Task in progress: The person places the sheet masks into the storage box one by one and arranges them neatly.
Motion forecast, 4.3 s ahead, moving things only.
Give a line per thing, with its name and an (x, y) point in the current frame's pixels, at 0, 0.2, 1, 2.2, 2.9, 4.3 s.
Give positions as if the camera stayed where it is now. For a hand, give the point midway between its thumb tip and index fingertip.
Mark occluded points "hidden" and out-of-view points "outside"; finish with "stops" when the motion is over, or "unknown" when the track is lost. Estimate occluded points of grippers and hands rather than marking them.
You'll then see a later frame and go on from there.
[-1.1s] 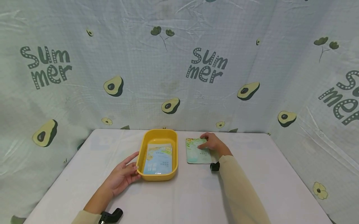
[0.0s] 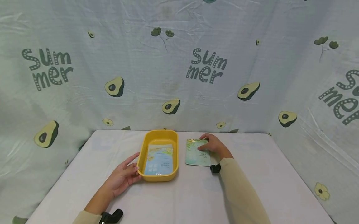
green sheet mask packet: (198, 152) (198, 152) (198, 154) (197, 161) (199, 164) (190, 165)
right hand: (197, 144) (197, 144) (200, 145) (200, 150) (200, 152) (191, 151)

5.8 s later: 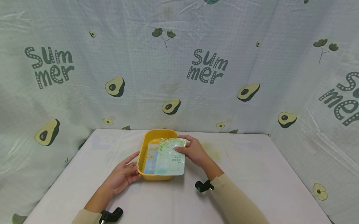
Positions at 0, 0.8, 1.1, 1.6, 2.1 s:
green sheet mask packet: (171, 156) (161, 153) (159, 154) (159, 156) (159, 157)
right hand: (173, 143) (162, 139) (160, 140) (162, 142) (165, 145)

